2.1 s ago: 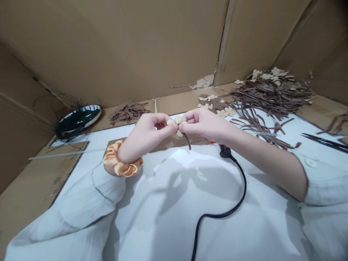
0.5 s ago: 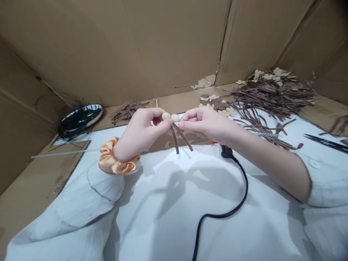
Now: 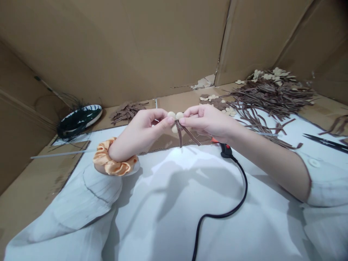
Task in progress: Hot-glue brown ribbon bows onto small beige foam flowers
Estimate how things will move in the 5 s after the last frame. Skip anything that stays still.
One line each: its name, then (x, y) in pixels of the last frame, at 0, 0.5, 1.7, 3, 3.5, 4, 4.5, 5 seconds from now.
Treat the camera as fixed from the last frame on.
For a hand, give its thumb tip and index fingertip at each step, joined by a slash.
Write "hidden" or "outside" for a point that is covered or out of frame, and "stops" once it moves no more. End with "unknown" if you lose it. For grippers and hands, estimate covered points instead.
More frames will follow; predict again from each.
black and orange hot glue gun: (224, 147) (224, 147) (224, 147) (224, 147) (214, 132) (219, 131) (239, 121) (247, 113)
right hand: (176, 122)/(182, 128) (174, 120)/(184, 127) (174, 134)/(174, 138) (218, 148)/(231, 151) (216, 144)/(224, 146) (217, 143)/(222, 143) (225, 140)/(229, 138) (228, 137)/(228, 134)

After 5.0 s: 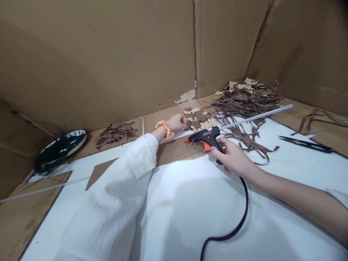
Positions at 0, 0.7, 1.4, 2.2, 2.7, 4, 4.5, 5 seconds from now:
black and orange hot glue gun: (209, 138) (208, 144) (187, 143) (188, 153) (187, 154) (185, 155) stops
beige foam flower: hidden (173, 160) (169, 148) stops
left hand: (188, 126)/(185, 126) (168, 155)/(169, 155) (172, 151)/(169, 151) (172, 150)/(173, 152) (174, 150)/(174, 152) (174, 151)/(174, 155) stops
right hand: (211, 151)/(212, 148) (206, 146)/(212, 148) (193, 149)/(195, 152) (194, 160)/(198, 163) (194, 159)/(197, 163) (196, 160)/(204, 168) stops

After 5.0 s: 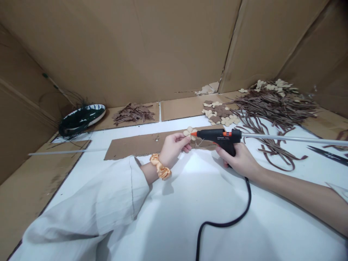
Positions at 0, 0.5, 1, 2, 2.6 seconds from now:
right hand: (216, 150)/(223, 159) (216, 149)/(225, 161) (216, 149)/(224, 159) (215, 150)/(219, 157) (214, 149)/(217, 154)

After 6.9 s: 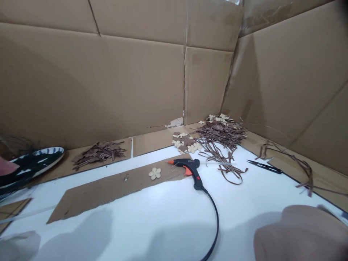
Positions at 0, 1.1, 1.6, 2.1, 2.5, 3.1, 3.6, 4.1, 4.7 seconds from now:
brown ribbon strip: hidden hidden hidden (181, 155) (166, 183) (154, 182) (167, 165) (168, 163) (172, 154)

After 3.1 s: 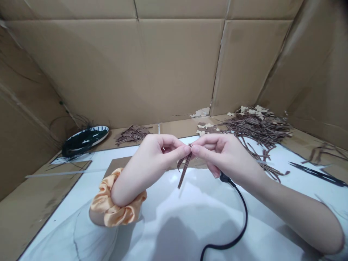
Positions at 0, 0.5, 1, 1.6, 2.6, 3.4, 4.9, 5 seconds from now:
brown ribbon strip: (187, 161) (200, 148) (200, 146) (205, 138) (195, 157) stops
left hand: (194, 147)/(189, 161) (196, 148)/(195, 161) (202, 155)/(198, 168) (205, 157)/(202, 158) (192, 145)/(188, 143) (187, 146)/(188, 151) (190, 148)/(190, 156) (191, 149)/(190, 156)
right hand: (189, 148)/(191, 157) (196, 136)/(199, 144) (200, 130)/(202, 138) (210, 121)/(209, 129) (192, 146)/(194, 152) (191, 158)/(192, 155) (191, 162)/(195, 158) (190, 163)/(195, 158)

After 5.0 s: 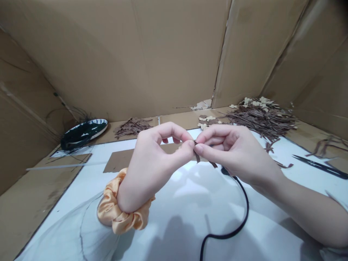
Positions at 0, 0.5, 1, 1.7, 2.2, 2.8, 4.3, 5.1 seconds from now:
beige foam flower: hidden (181, 152) (181, 152) (181, 153) (188, 142) hidden hidden hidden
brown ribbon strip: (197, 152) (198, 145) (202, 139) (204, 136) (192, 145) stops
left hand: (192, 141)/(191, 149) (180, 126)/(184, 138) unknown
right hand: (191, 156)/(196, 152) (193, 141)/(197, 146) (198, 130)/(201, 135) (199, 127)/(202, 134) (194, 150)/(196, 153) (196, 150)/(198, 154) (195, 146)/(197, 151) (195, 147)/(197, 151)

